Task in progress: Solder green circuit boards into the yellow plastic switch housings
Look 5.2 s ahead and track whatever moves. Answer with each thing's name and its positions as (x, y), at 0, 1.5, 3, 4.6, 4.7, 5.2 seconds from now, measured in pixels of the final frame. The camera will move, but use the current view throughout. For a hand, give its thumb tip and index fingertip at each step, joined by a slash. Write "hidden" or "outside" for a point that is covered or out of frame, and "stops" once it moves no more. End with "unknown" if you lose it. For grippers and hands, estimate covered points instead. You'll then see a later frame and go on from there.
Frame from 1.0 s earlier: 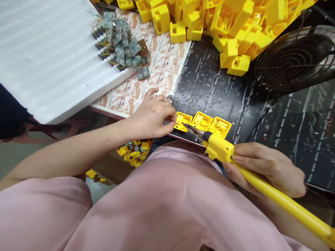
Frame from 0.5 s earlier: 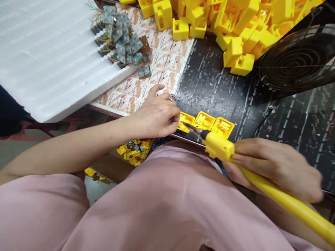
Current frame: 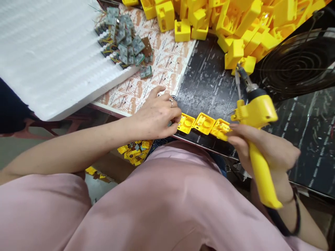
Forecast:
yellow soldering iron: (256, 132) hidden (255, 145) hidden (266, 131) (239, 119)
yellow switch housing: (185, 123) (184, 125) (184, 125) (184, 125) (184, 125) (158, 135)
yellow switch housing: (204, 123) (204, 123) (204, 123) (204, 123) (194, 110) (169, 118)
yellow switch housing: (222, 129) (224, 127) (224, 127) (224, 127) (224, 127) (215, 127)
left hand: (177, 121)/(175, 122) (181, 99)/(178, 102) (180, 101)/(182, 103) (182, 106)/(178, 107) (182, 103)/(181, 101) (160, 143)/(175, 133)

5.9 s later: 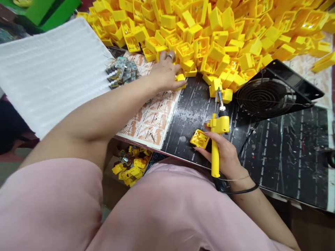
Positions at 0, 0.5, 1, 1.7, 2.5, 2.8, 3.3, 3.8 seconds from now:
yellow soldering iron: (217, 134) (220, 133) (220, 136) (213, 140) (222, 139) (227, 140) (221, 141) (221, 144)
yellow switch housing: (199, 139) (204, 138) (198, 143) (193, 145) (185, 145) stops
yellow switch housing: (181, 82) (184, 112) (181, 123) (190, 125) (190, 130) stops
yellow switch housing: (162, 63) (162, 63) (162, 63) (162, 63) (187, 112) (191, 113) stops
left hand: (183, 82)/(178, 73) (182, 121)/(187, 105) (179, 130)/(183, 119) (185, 121)/(187, 122) (185, 116)/(194, 105) (188, 115)/(196, 107) (145, 103)/(147, 100) (114, 66)/(123, 73)
right hand: (196, 148)/(202, 133) (198, 147)/(205, 134) (197, 150)/(202, 136) (189, 152)/(197, 137) (197, 149)/(208, 135) (211, 147)/(212, 138) (205, 145)/(204, 143) (204, 147)/(205, 145)

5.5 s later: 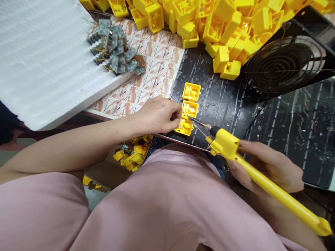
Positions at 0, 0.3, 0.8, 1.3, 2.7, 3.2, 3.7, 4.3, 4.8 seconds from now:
yellow soldering iron: (246, 166) (235, 166) (250, 167) (264, 149) (274, 139) (251, 172) (238, 173) (256, 156) (258, 142)
left hand: (172, 119)/(174, 121) (173, 118)/(174, 121) (172, 117)/(172, 120) (171, 102)/(169, 103) (169, 123)/(172, 125) (175, 124)/(175, 127) (173, 125)/(172, 128) (175, 127)/(174, 130) (128, 41)/(127, 51)
right hand: (226, 156)/(236, 143) (214, 154)/(222, 158) (237, 161)/(235, 162) (255, 155)/(266, 119) (331, 141)/(278, 131) (230, 162)/(239, 156) (213, 161)/(222, 166) (239, 152)/(252, 137) (249, 133)/(259, 117)

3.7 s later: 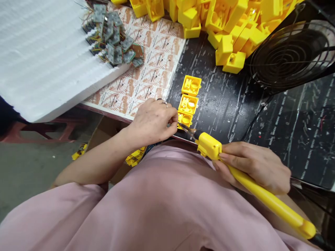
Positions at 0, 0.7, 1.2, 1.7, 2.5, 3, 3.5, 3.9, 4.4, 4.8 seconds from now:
yellow soldering iron: (237, 171) (256, 154) (259, 139) (253, 130) (242, 114) (214, 97) (238, 118) (264, 142) (248, 156) (234, 156)
green circuit board with wires: hidden hidden hidden (191, 101) (199, 113) hidden hidden hidden hidden hidden
left hand: (171, 120)/(171, 123) (173, 122)/(173, 125) (125, 28)/(124, 39) (192, 86)/(192, 91) (215, 86)/(214, 97) (175, 99)/(177, 101) (179, 102)/(179, 104) (178, 101)/(178, 104) (175, 105)/(175, 108) (175, 106)/(174, 109)
right hand: (210, 157)/(220, 163) (238, 148)/(253, 133) (250, 129)/(262, 112) unknown

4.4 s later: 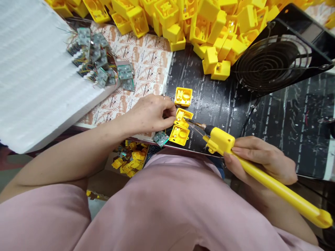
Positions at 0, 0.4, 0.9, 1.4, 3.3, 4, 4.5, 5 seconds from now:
yellow soldering iron: (245, 164) (232, 166) (233, 163) (237, 162) (247, 151) (251, 151) (258, 138) (243, 118)
left hand: (170, 116)/(170, 119) (170, 117)/(169, 119) (170, 117)/(170, 119) (170, 117)/(170, 119) (174, 110)/(175, 114) (175, 110)/(173, 113) (180, 95)/(184, 93) (124, 59)/(118, 59)
right hand: (219, 150)/(229, 155) (210, 150)/(217, 159) (209, 149)/(217, 157) (211, 147)/(219, 153) (223, 143)/(238, 133) (221, 141)/(233, 145) (246, 143)/(268, 122) (218, 126)/(231, 104)

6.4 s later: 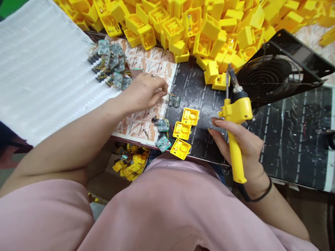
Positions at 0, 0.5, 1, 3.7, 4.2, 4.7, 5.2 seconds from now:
yellow soldering iron: (234, 125) (241, 123) (255, 130) hidden (252, 152) (249, 151) (238, 155)
green circuit board with wires: (174, 101) (204, 134) (206, 139) hidden (165, 119) (165, 119) (172, 126)
left hand: (164, 94)/(165, 95) (199, 111)/(199, 102) (190, 120)/(197, 112) (179, 115)/(177, 117) (165, 88)/(169, 90) (180, 110)/(180, 111) (181, 111)/(179, 112)
right hand: (211, 131)/(214, 123) (205, 128)/(219, 119) (213, 131)/(233, 125) unknown

